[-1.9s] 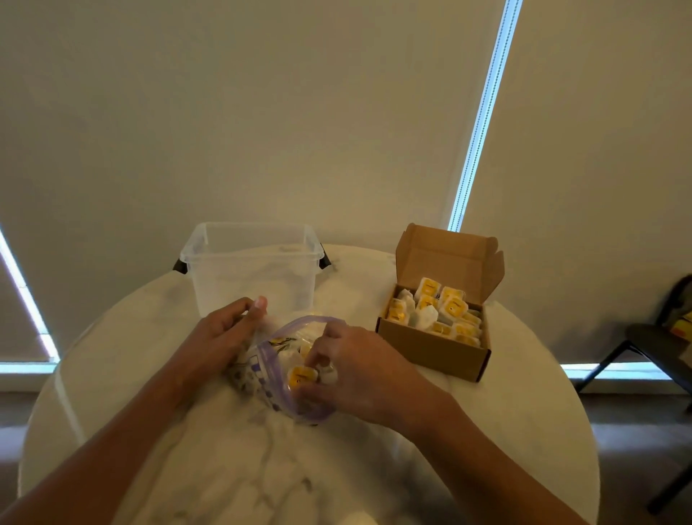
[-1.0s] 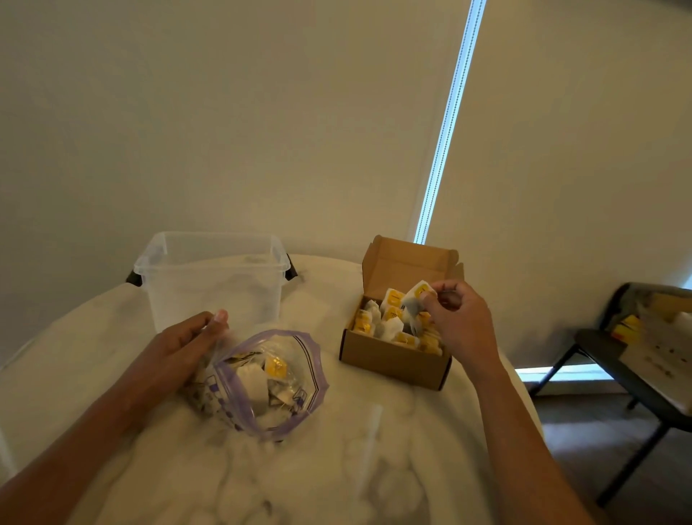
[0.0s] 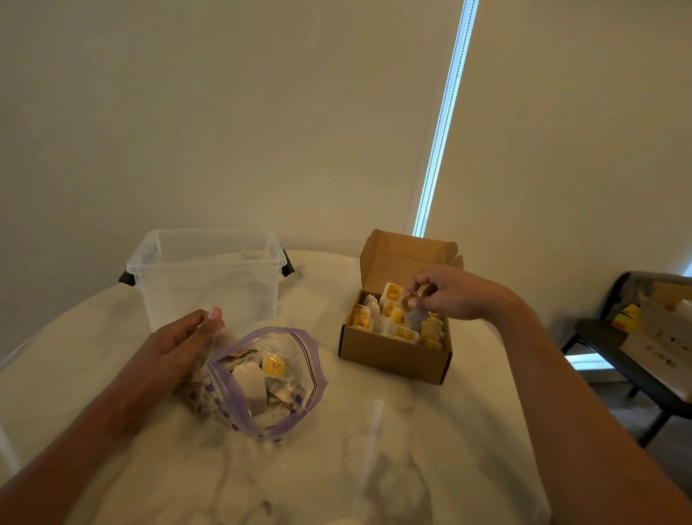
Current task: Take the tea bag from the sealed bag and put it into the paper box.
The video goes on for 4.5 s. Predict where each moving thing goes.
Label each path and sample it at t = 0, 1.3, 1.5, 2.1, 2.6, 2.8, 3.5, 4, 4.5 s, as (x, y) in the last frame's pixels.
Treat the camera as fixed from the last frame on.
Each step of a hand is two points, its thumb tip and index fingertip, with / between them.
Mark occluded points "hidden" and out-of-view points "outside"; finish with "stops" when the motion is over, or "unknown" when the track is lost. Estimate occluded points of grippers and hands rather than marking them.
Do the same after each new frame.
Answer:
tea bag with yellow tag: (250, 385) (250, 385) (250, 385) (250, 385) (250, 385) (250, 385) (317, 343) (424, 301) (411, 307)
left hand: (214, 310)/(229, 330) (213, 309)/(231, 332) (217, 306)/(230, 338) (215, 306)/(231, 335) (220, 312)/(221, 343) (221, 314)/(226, 340) (218, 316)/(225, 338) (220, 316)/(224, 345) (217, 316)/(223, 344)
right hand: (406, 303)/(403, 300) (414, 309)/(410, 298) (396, 299)/(403, 297) (398, 291)/(396, 288) (323, 340)/(314, 331) (258, 386)/(247, 363) (319, 344)/(321, 335) (416, 303)/(419, 291) (407, 322)/(402, 298)

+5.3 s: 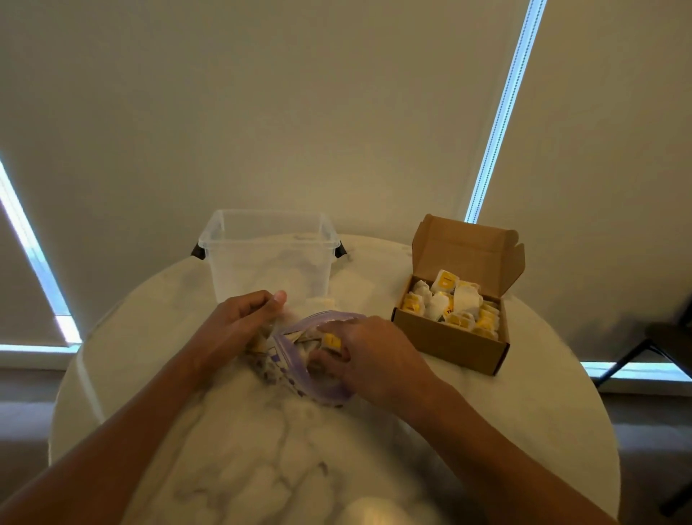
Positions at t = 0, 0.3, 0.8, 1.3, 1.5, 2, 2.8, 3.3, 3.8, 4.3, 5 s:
clear zip bag with purple rim: (304, 357) (308, 355) (326, 350) (318, 343) (302, 338) (303, 341) (299, 356) (311, 359) stops
tea bag with yellow tag: (331, 343) (340, 345) (356, 330) (479, 281) (483, 283) (475, 294) (474, 301) stops
tea bag with yellow tag: hidden hidden hidden hidden hidden hidden hidden (336, 360) (402, 295) (489, 276) (478, 302)
left hand: (281, 289)/(282, 322) (281, 290)/(291, 319) (285, 292)/(287, 324) (273, 306)/(279, 315) (265, 314)/(276, 311) (271, 314)/(276, 312) (276, 302)/(285, 308) (284, 298)/(289, 309) (281, 301)/(287, 308) (280, 310)/(286, 312) (278, 309)/(287, 310)
right hand: (311, 347)/(309, 322) (332, 332)/(329, 322) (374, 305)/(366, 298) (499, 278)/(492, 267) (497, 284)/(493, 269) (477, 279)/(465, 283) (309, 378)/(302, 358) (347, 344)/(333, 319) (405, 299)/(403, 285) (489, 265)/(497, 259) (471, 298)/(467, 302)

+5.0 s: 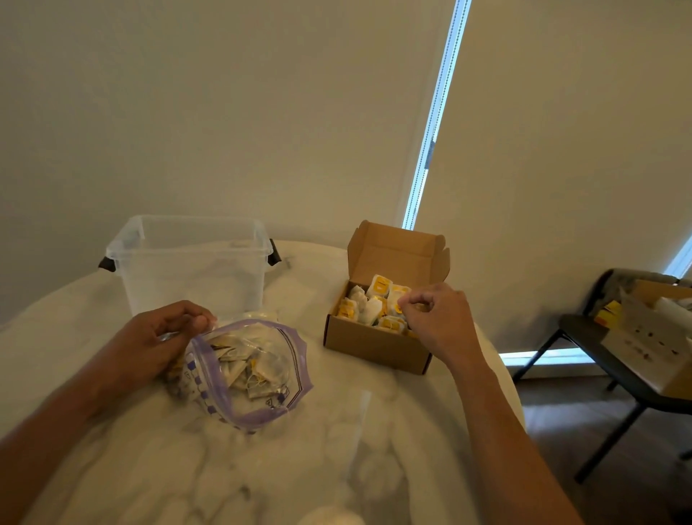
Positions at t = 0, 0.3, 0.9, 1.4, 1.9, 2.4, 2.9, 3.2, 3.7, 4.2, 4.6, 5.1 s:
tea bag with yellow tag: hidden hidden hidden hidden hidden (272, 381) (321, 317) (388, 278) (422, 309) stops
right hand: (402, 300)/(399, 304) (354, 298)/(351, 291) (264, 378)/(257, 372) (266, 397)/(257, 391) (267, 374)/(253, 360) (268, 400)/(254, 377) (337, 317)/(340, 310) (402, 277)/(407, 275) (409, 305)/(412, 301) (419, 298)/(419, 287) (312, 330)/(313, 324) (273, 375)/(264, 348)

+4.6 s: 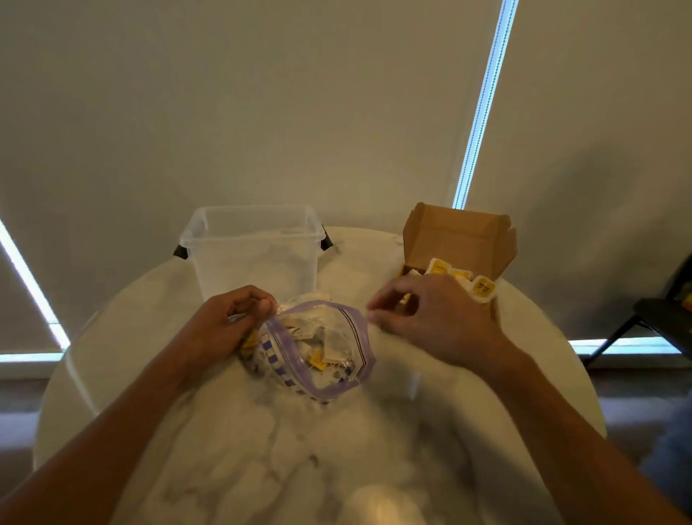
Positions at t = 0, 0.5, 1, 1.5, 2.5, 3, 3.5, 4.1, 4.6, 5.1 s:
clear zip bag with purple rim: (311, 349) (304, 347) (308, 342) (318, 341) (315, 341) (314, 344) (301, 346) (287, 346) (298, 349) (291, 351)
tea bag with yellow tag: (318, 359) (323, 350) (327, 352) (369, 325) (442, 279) stops
tea bag with yellow tag: hidden hidden hidden hidden hidden hidden hidden (297, 353) (318, 347) (308, 356)
left hand: (270, 302)/(276, 310) (268, 301)/(278, 312) (268, 302)/(277, 311) (271, 300)/(281, 308) (271, 300)/(281, 308) (267, 295)/(274, 303) (274, 305)/(282, 307) (261, 323)/(270, 313) (254, 280)/(279, 303) (255, 278)/(281, 306)
right hand: (370, 313)/(369, 307) (331, 356)/(321, 330) (332, 337)/(336, 333) (378, 298)/(371, 294) (438, 264)/(434, 259) (355, 322)/(348, 315) (309, 367)/(295, 344) (312, 347)/(304, 336) (340, 321)/(328, 319) (305, 373)/(313, 351)

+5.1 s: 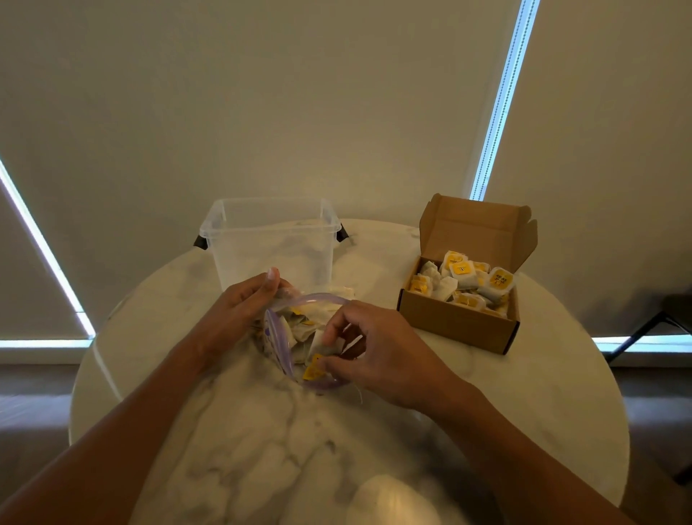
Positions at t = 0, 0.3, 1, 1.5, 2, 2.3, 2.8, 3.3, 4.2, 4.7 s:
clear zip bag with purple rim: (306, 340) (314, 340) (316, 342) (316, 344) (314, 346) (317, 344) (303, 345) (307, 342) (327, 342) (327, 344)
tea bag with yellow tag: (323, 344) (337, 340) (430, 238) (449, 256) (430, 270) stops
tea bag with yellow tag: hidden hidden hidden hidden hidden hidden hidden (324, 354) (363, 302) (458, 251)
left hand: (272, 268)/(296, 295) (273, 269)/(298, 294) (286, 274)/(294, 300) (291, 280)/(297, 297) (285, 282)/(294, 299) (286, 280)/(292, 300) (287, 282)/(295, 301) (289, 285)/(296, 305) stops
right hand: (321, 361)/(328, 339) (337, 335)/(325, 319) (435, 226)/(437, 223) (459, 242)/(454, 233) (436, 252)/(432, 248) (350, 301)/(347, 291) (312, 355)/(292, 333) (300, 366)/(309, 354) (379, 288)/(363, 273) (467, 245)/(463, 232)

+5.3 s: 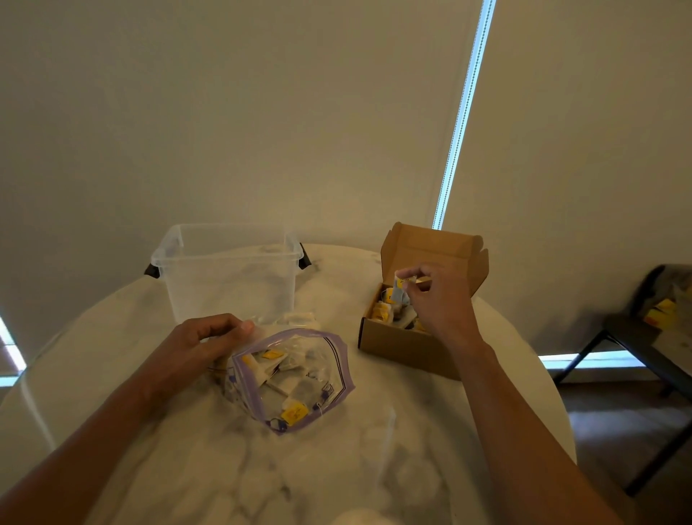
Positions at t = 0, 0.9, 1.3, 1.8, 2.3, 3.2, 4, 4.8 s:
clear zip bag with purple rim: (287, 378) (280, 377) (271, 378) (273, 376) (274, 374) (288, 376) (287, 371) (278, 369)
tea bag with yellow tag: (401, 289) (386, 292) (386, 292) (386, 292) (386, 292) (386, 292) hidden hidden
tea bag with yellow tag: hidden hidden hidden (267, 381) (268, 387) (403, 289) (384, 295) (384, 295)
right hand: (406, 279)/(399, 272) (301, 364)/(296, 353) (278, 401)/(256, 363) (289, 395)/(276, 385) (271, 373)/(269, 354) (415, 277)/(411, 268) (388, 280)/(388, 268) (271, 382)/(262, 353)

